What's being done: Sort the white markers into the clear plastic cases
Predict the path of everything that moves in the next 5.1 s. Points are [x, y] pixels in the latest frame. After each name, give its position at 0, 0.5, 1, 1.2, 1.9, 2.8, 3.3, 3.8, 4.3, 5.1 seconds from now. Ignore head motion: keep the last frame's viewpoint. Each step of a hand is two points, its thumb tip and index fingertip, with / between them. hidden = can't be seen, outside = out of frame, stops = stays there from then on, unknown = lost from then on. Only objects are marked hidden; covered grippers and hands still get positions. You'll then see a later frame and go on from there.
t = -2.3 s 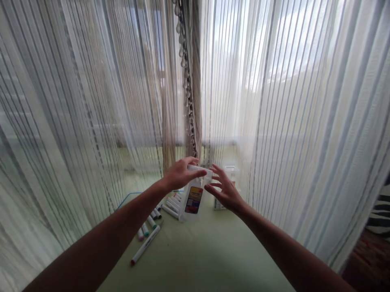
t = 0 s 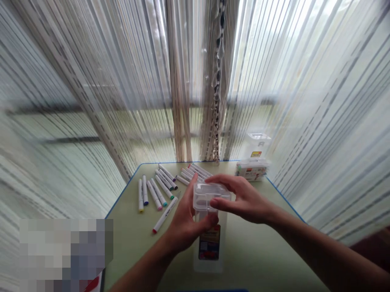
clear plastic case with hinged lid: [210, 229] [221, 207] [217, 214] [210, 209] [211, 190] [208, 198] [209, 222] [221, 225] [221, 221] [222, 222]
left hand: [217, 216]/[197, 175] [225, 236]/[215, 199] [219, 229]/[204, 188] [205, 203]/[202, 182] [190, 195]/[195, 176] [183, 187]/[190, 178] [196, 207]/[210, 195] [209, 217]/[223, 206] [215, 218]/[216, 191] [213, 218]/[220, 204]
right hand: [212, 201]/[207, 183] [230, 162]/[226, 183] [224, 179]/[222, 192] [225, 183]/[224, 203] [225, 195]/[232, 213] [222, 221]/[223, 221] [233, 229]/[232, 228] [241, 268]/[242, 247] [251, 265]/[243, 235] [242, 224]/[227, 202]

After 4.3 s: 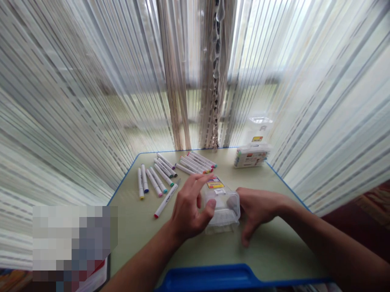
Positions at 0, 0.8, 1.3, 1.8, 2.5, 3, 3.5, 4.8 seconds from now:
left hand: [214, 201]/[215, 176] [212, 202]/[219, 188] [200, 189]/[208, 180] [198, 184]/[199, 192] [199, 187]/[202, 191] [198, 186]/[200, 189] [191, 177]/[195, 181] [142, 187]/[135, 189]
right hand: [249, 243]/[241, 217] [241, 206]/[226, 186] [238, 167]/[227, 173] [226, 175]/[222, 175] [224, 181]/[217, 177] [223, 181]/[217, 175] [223, 178]/[220, 174] [224, 180]/[220, 176]

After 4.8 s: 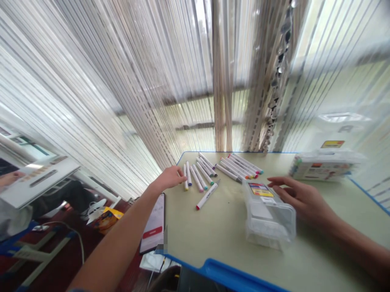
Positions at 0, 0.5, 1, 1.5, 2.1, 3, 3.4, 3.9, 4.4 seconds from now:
white marker with red end: [207, 195] [207, 195] [207, 195] [207, 195] [232, 159] [283, 175] [274, 175] [267, 174] [271, 175]
left hand: [188, 179]/[182, 180] [190, 180]/[186, 180] [190, 180]/[186, 181] [212, 190]/[202, 190] [235, 165]/[229, 168] [273, 175]/[275, 174] [252, 172]/[259, 171] [249, 172]/[257, 171] [244, 176]/[257, 170]
right hand: [273, 188]/[268, 183] [273, 188]/[267, 183] [273, 188]/[267, 183] [273, 187]/[267, 183] [276, 184]/[269, 180] [295, 176]/[290, 172] [295, 177]/[292, 176] [292, 176]/[287, 176] [298, 175]/[292, 174]

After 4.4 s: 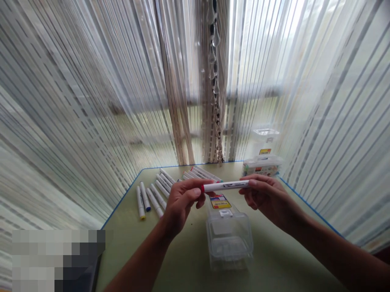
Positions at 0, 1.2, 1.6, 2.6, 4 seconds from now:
left hand: [202, 192]/[214, 183] [203, 187]/[208, 183] [205, 188]/[208, 183] [215, 193]/[216, 192] [207, 193]/[218, 185]
right hand: [248, 182]/[243, 182] [249, 187]/[242, 185] [246, 190]/[241, 186] [242, 192]/[239, 189] [246, 187]/[243, 186]

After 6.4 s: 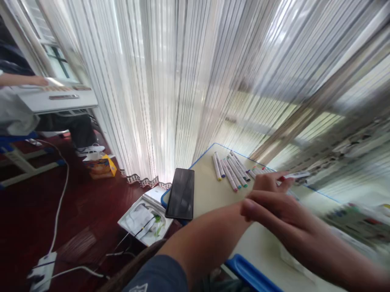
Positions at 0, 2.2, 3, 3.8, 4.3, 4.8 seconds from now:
white marker with red end: [295, 176] [300, 171] [322, 184] [312, 179] [309, 177] [309, 176]
flat plastic box filled with markers: [356, 222] [356, 222] [356, 222] [356, 222] [356, 222] [349, 223]
left hand: [296, 181]/[291, 173] [282, 169]/[286, 171] [304, 180]/[302, 179] [300, 176]/[294, 177] [295, 174]/[293, 176] [295, 173]/[293, 176]
right hand: [250, 209]/[251, 219] [379, 208]/[368, 209] outside [375, 199]/outside [361, 195]/outside [348, 220]/[368, 220]

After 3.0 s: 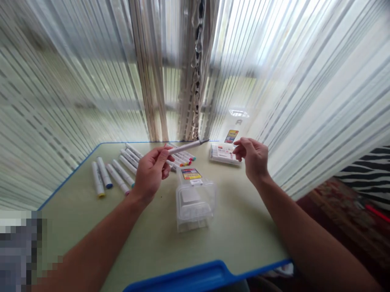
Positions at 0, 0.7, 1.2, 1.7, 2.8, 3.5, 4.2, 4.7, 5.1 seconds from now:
white marker with red end: [186, 147] [178, 146] [176, 145] [175, 144] [173, 144] [180, 144] [200, 163] stops
flat plastic box filled with markers: [225, 154] [225, 154] [225, 154] [225, 156] [230, 150] [233, 151] stops
left hand: [171, 152]/[174, 150] [166, 150]/[170, 150] [162, 150]/[168, 151] [161, 148]/[167, 150] [160, 147]/[165, 147] [163, 147]/[168, 148] [185, 162]/[190, 159] [182, 162]/[188, 157] [179, 161]/[188, 159]
right hand: [241, 139]/[233, 146] [227, 134]/[247, 129] [223, 134]/[237, 133] [222, 156]/[231, 148] [237, 152]/[237, 142] [239, 135]/[241, 126] [215, 169]/[214, 163] [219, 164]/[214, 160] [219, 165]/[213, 160]

